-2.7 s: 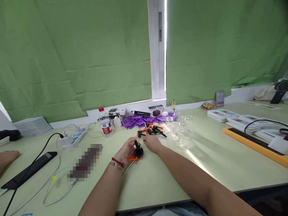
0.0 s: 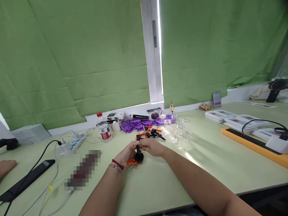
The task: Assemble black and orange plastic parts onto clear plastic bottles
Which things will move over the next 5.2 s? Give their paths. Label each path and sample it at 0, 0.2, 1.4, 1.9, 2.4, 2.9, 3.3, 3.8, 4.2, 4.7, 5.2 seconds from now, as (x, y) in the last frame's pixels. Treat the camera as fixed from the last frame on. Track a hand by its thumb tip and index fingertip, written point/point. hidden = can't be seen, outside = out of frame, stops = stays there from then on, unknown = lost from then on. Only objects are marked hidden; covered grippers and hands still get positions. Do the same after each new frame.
black and orange plastic pump head: (138, 157) (138, 157) (138, 157) (138, 157) (138, 157) (137, 155) (142, 147) (148, 151) (141, 152) (143, 155) (143, 156)
left hand: (138, 141)/(144, 149) (138, 141)/(144, 149) (140, 142)/(145, 148) (140, 142)/(145, 148) (140, 142)/(145, 148) (137, 139)/(142, 148) (150, 148)/(143, 142) (156, 160)/(149, 141) (141, 142)/(143, 145) (144, 142)/(146, 149) (144, 143)/(147, 151)
right hand: (141, 149)/(140, 151) (141, 149)/(140, 151) (141, 151)/(140, 152) (141, 150)/(140, 152) (141, 151)/(140, 152) (143, 146)/(142, 148) (144, 150)/(141, 153) (147, 147)/(146, 148) (149, 141)/(151, 143) (148, 146)/(147, 146) (145, 150)/(143, 151)

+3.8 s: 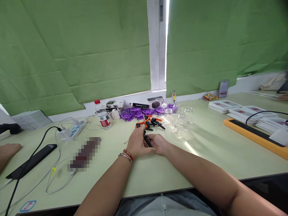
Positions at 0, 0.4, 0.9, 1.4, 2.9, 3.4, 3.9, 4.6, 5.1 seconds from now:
black and orange plastic pump head: (147, 140) (140, 141) (141, 144) (141, 144) (141, 144) (141, 144) (141, 144) (140, 144) (137, 136)
left hand: (154, 149)/(148, 130) (140, 131)/(142, 134) (143, 131)/(145, 137) (143, 132)/(146, 139) (144, 133)/(146, 140) (143, 133)/(146, 139) (144, 133)/(146, 139) (141, 131)/(144, 137) (131, 123)/(141, 132)
right hand: (146, 135)/(145, 137) (148, 130)/(150, 132) (147, 135)/(146, 135) (143, 139)/(142, 139) (143, 144)/(145, 141) (146, 148)/(146, 140) (146, 146)/(148, 141) (145, 147)/(150, 146) (147, 135)/(146, 146)

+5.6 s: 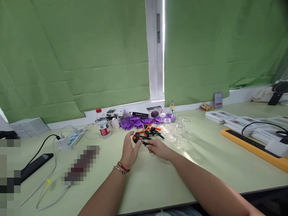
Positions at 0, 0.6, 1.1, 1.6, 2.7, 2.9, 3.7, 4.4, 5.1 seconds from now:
black and orange plastic pump head: (137, 139) (136, 145) (133, 145) (133, 143) (127, 139) (126, 140) (130, 140) (136, 142) (135, 143)
clear plastic bottle: (180, 133) (180, 133) (180, 133) (179, 132) (157, 133) (155, 133) (146, 141) (147, 143) (147, 144)
left hand: (139, 141)/(135, 133) (136, 142)/(131, 141) (128, 137)/(127, 141) (135, 142)/(130, 147) (127, 138)/(124, 138) (127, 138)/(123, 138) (135, 140)/(130, 138) (134, 139)/(136, 140) (134, 137)/(135, 143)
right hand: (146, 146)/(149, 151) (145, 147)/(144, 147) (162, 128)/(167, 119) (174, 133)/(183, 125) (162, 138)/(158, 128) (162, 139)/(157, 129) (156, 146)/(150, 136) (154, 148)/(149, 138) (152, 152)/(148, 133)

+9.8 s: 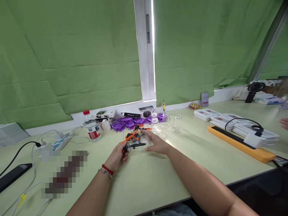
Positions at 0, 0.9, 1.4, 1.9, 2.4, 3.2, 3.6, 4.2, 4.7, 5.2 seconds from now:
right hand: (145, 151)/(142, 130) (145, 138)/(143, 139) (145, 141)/(144, 130) (145, 137)/(144, 138) (145, 148)/(143, 130) (144, 147)/(143, 129) (144, 143)/(142, 134) (146, 136)/(143, 138) (143, 142)/(141, 132) (145, 138)/(142, 132)

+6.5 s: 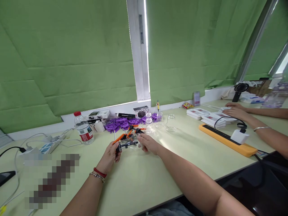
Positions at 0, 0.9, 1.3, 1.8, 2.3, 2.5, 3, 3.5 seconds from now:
black and orange plastic pump head: (119, 145) (119, 147) (119, 147) (118, 145) (101, 135) (99, 136) (98, 137) hidden
clear plastic bottle: (131, 144) (132, 146) (132, 146) (132, 146) (109, 144) (106, 146) (103, 147) hidden
left hand: (118, 141)/(121, 145) (120, 142)/(121, 147) (120, 142)/(121, 147) (118, 142)/(121, 143) (111, 140)/(106, 135) (106, 140)/(101, 136) (105, 143)/(96, 138) unknown
right hand: (138, 137)/(136, 139) (138, 136)/(135, 140) (138, 135)/(136, 141) (139, 134)/(135, 143) (140, 137)/(140, 139) (147, 136)/(147, 135) (147, 139)/(148, 140) (146, 137)/(147, 139)

